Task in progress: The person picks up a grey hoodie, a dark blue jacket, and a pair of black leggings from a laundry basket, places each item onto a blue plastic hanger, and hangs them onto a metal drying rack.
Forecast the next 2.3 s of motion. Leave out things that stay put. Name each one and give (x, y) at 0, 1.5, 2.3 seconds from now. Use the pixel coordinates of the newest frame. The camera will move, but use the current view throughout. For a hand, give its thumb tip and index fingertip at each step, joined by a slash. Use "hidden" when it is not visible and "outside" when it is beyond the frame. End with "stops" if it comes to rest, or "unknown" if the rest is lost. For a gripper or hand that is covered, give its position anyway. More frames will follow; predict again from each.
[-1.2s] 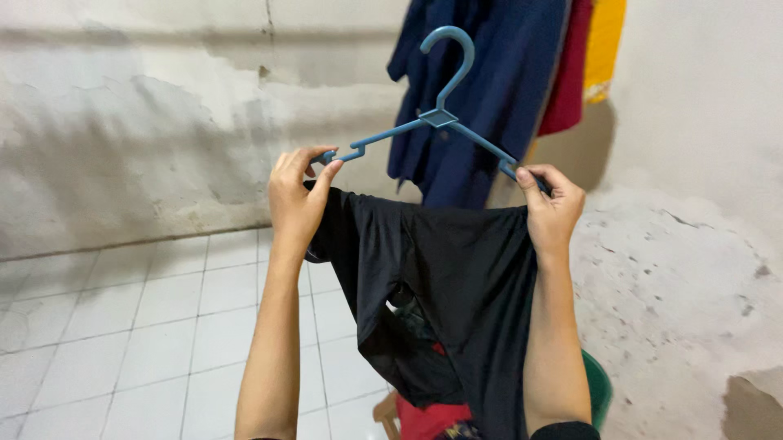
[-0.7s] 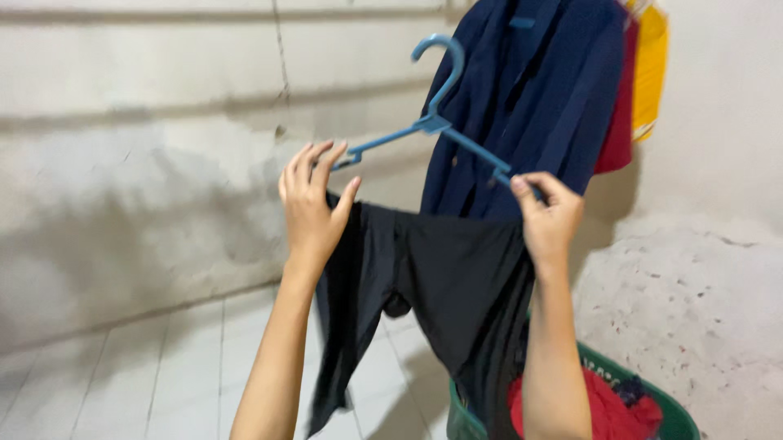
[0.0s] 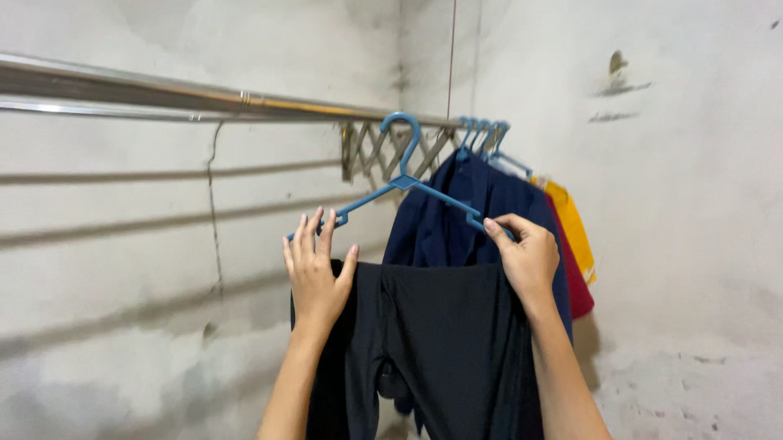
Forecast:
blue plastic hanger: (405, 183) (450, 133) (459, 137)
black leggings: (422, 342) (459, 256) (473, 268)
left hand: (355, 250)/(331, 211) (445, 205)/(443, 184) (447, 215)/(443, 192)
right hand: (488, 221)/(494, 225) (500, 157)/(511, 164) (538, 211)/(553, 211)

